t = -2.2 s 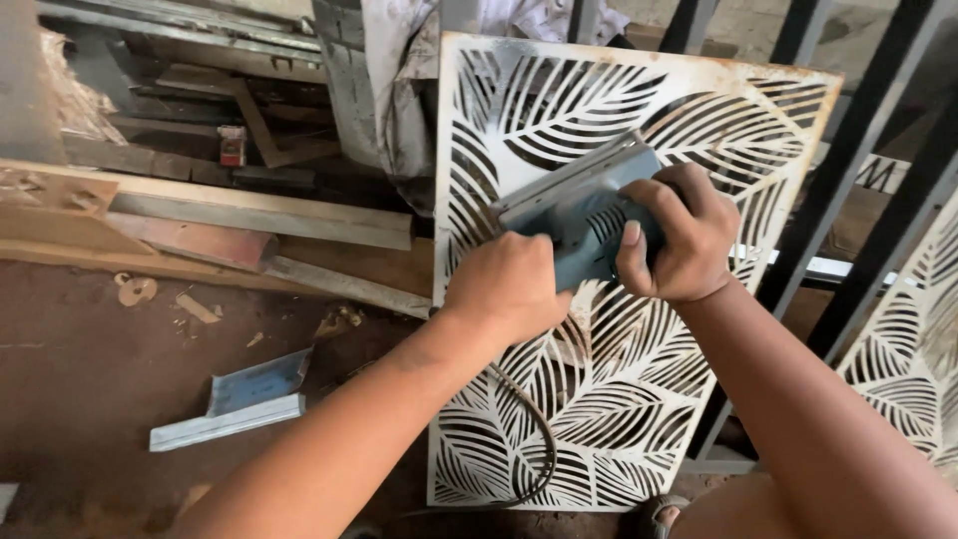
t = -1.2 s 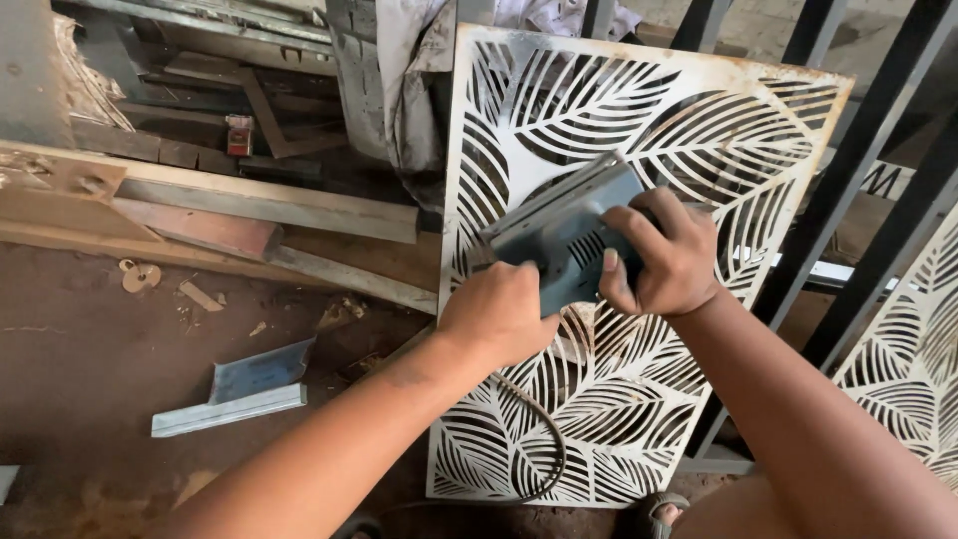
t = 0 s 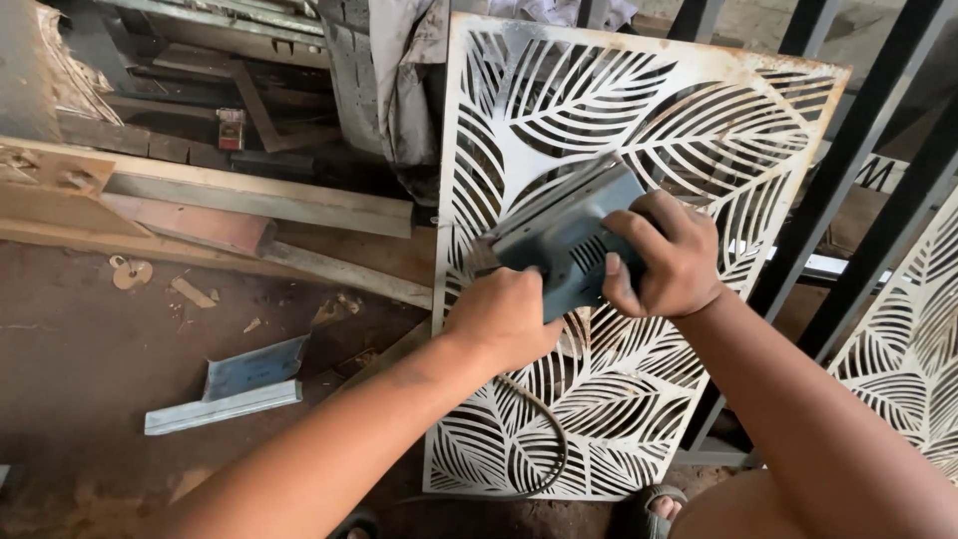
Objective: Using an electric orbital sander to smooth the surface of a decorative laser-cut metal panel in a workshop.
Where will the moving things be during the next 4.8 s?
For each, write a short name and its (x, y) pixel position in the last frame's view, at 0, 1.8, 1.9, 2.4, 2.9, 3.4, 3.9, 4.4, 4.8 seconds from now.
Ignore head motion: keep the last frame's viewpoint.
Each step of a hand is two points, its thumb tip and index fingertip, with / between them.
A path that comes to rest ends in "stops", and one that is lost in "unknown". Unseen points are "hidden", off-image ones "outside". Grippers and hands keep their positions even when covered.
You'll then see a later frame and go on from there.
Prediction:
blue-grey electric orbital sander: (570, 238) (506, 209) (503, 230) (545, 211) (546, 200) (550, 186) (510, 255) (530, 175) (460, 222)
left hand: (563, 323)/(532, 309) (504, 309)/(480, 304) (510, 320)/(474, 313) (572, 303)/(542, 299) (574, 297)/(554, 306) (574, 282)/(558, 292) (569, 309)/(562, 308) (571, 281)/(563, 284) (513, 309)/(509, 316)
right hand: (611, 256)/(603, 229) (556, 217)/(551, 179) (529, 236)/(525, 201) (575, 214)/(554, 195) (549, 136)/(578, 131) (504, 198)/(615, 117) (484, 296)/(523, 212) (497, 202)/(551, 106) (431, 254)/(471, 166)

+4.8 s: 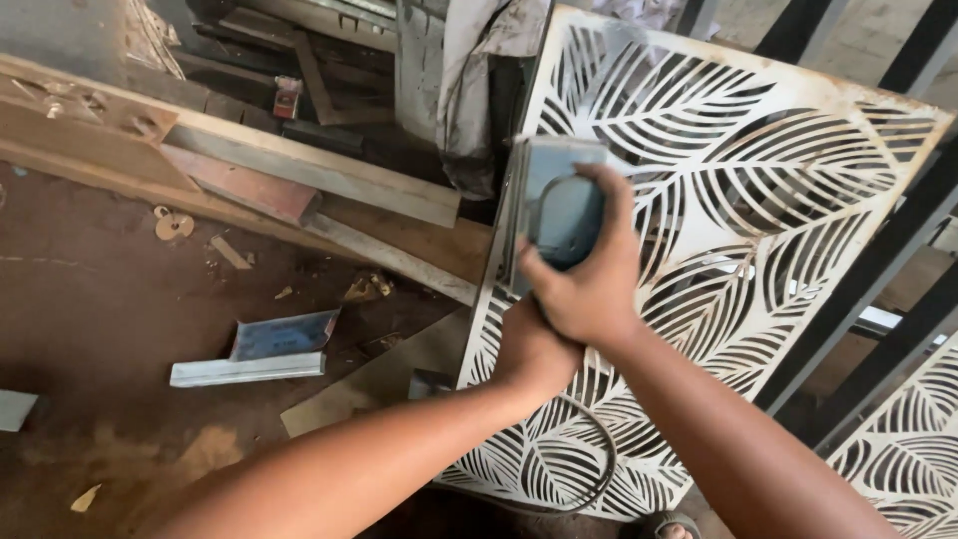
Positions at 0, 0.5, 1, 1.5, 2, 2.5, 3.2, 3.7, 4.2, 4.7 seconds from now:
blue-grey electric orbital sander: (560, 219) (539, 265) (565, 155) (543, 267) (526, 260) (527, 263) (532, 254) (537, 274) (537, 260) (533, 286)
left hand: (598, 311)/(589, 318) (590, 331)/(580, 329) (575, 258)/(579, 248) (553, 365)/(542, 352) (543, 345)/(531, 355) (544, 356)/(534, 367) (550, 353)/(541, 369) (550, 370)/(546, 380) (548, 352)/(543, 360) (542, 380)/(533, 386)
right hand: (527, 246)/(587, 164) (505, 292)/(568, 224) (533, 173)/(596, 100) (508, 289)/(580, 233) (496, 275)/(561, 215) (501, 279)/(551, 213) (507, 270)/(552, 203) (506, 295)/(554, 232) (509, 282)/(555, 215) (506, 304)/(561, 250)

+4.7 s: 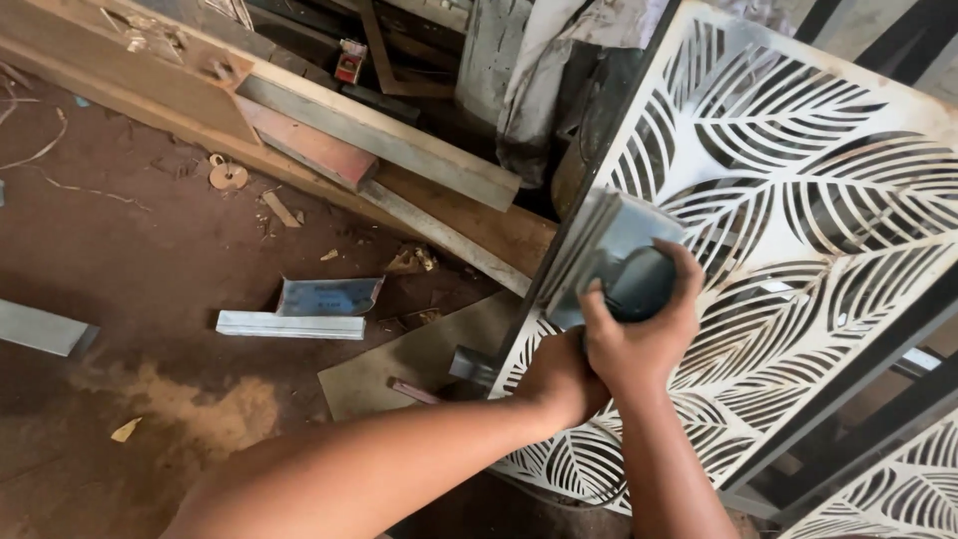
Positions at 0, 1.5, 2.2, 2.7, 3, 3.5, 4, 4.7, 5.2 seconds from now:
blue-grey electric orbital sander: (623, 273) (651, 217) (682, 162) (677, 205) (656, 237) (692, 172) (656, 219) (722, 111) (740, 62)
left hand: (619, 365)/(601, 372) (676, 318)/(657, 330) (711, 271)/(689, 286) (721, 302)/(705, 309) (720, 325)/(707, 325) (745, 272)/(734, 279) (736, 302)/(735, 312) (783, 232)/(764, 243) (792, 187)/(780, 211)
right hand: (594, 287)/(664, 239) (622, 223)/(673, 163) (652, 176)/(703, 102) (649, 224)/(681, 156) (632, 261)/(653, 190) (661, 197)/(693, 118) (636, 247)/(647, 171) (702, 117)/(737, 51) (718, 72)/outside

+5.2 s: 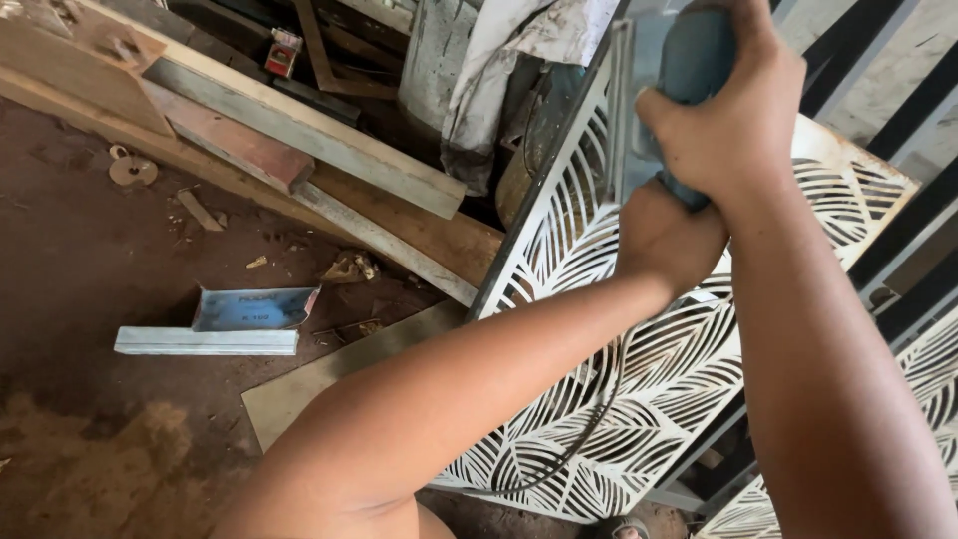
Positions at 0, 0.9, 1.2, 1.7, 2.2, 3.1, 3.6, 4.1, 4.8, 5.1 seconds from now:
blue-grey electric orbital sander: (677, 84) (694, 93) (695, 87) (675, 92) (654, 134) (681, 122) (651, 148) (702, 191) (630, 210) (647, 238)
left hand: (722, 205)/(711, 226) (730, 222)/(712, 242) (730, 213)/(715, 230) (716, 220)/(693, 241) (715, 245)/(698, 266) (721, 245)/(707, 262) (695, 259)/(676, 273) (721, 323)/(684, 310) (659, 319)/(652, 317) (671, 343)/(654, 347)
right hand: (656, 92)/(693, 18) (666, 84)/(721, 32) (666, 84)/(721, 26) (642, 92)/(694, 36) (626, 134)/(664, 71) (651, 117)/(702, 62) (623, 141)/(670, 96) (700, 185)/(754, 157) (610, 218)/(650, 167) (623, 243)/(675, 193)

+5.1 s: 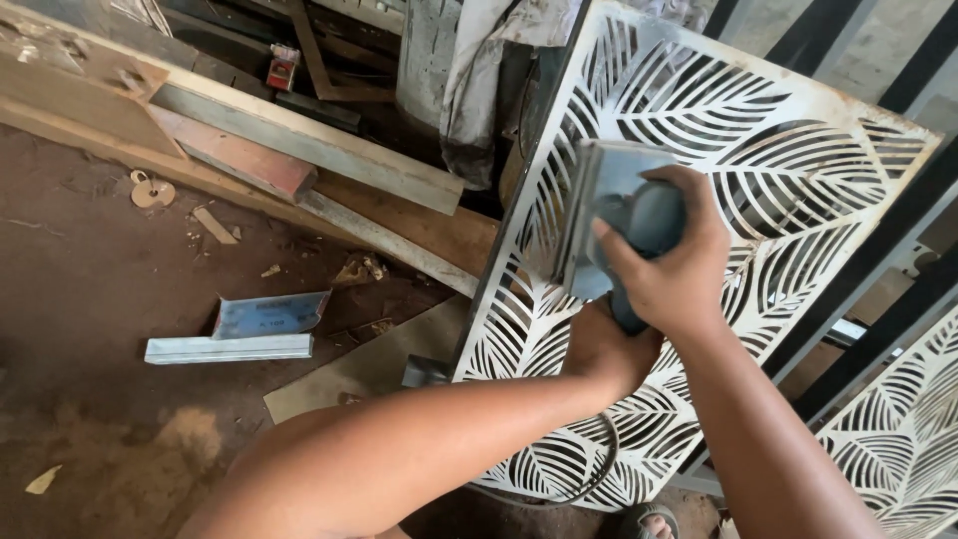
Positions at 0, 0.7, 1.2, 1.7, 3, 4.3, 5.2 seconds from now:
blue-grey electric orbital sander: (629, 220) (673, 219) (689, 210) (747, 210) (642, 239) (627, 183) (628, 260)
left hand: (662, 326)/(648, 331) (670, 336)/(613, 322) (658, 238)/(663, 181) (722, 257)/(724, 176) (697, 261)/(648, 204) (639, 189)/(610, 158) (673, 259)/(647, 230)
right hand: (603, 226)/(650, 171) (653, 218)/(697, 164) (667, 228)/(707, 129) (733, 229)/(798, 126) (681, 316)/(693, 218) (645, 265)/(654, 177) (693, 333)/(655, 272)

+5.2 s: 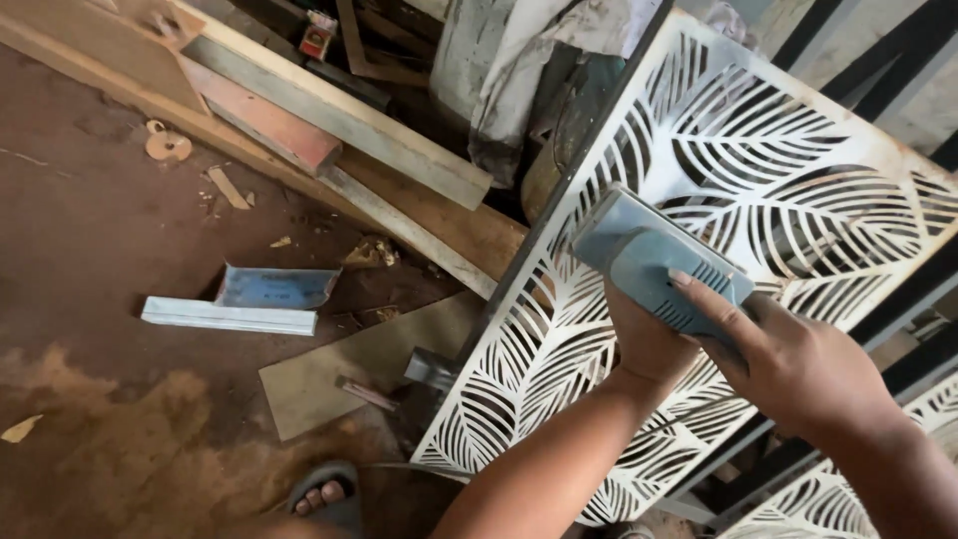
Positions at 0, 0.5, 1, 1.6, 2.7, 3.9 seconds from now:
blue-grey electric orbital sander: (660, 268) (657, 246) (645, 236) (645, 230) (648, 219) (714, 78)
left hand: (716, 272)/(691, 239) (711, 245)/(688, 219) (707, 233)/(686, 212) (701, 232)/(680, 216) (687, 231)/(678, 217) (737, 137)/(696, 81)
right hand: (710, 350)/(682, 285) (712, 324)/(678, 257) (706, 311)/(665, 249) (701, 317)/(676, 240) (715, 304)/(684, 225) (747, 159)/(766, 61)

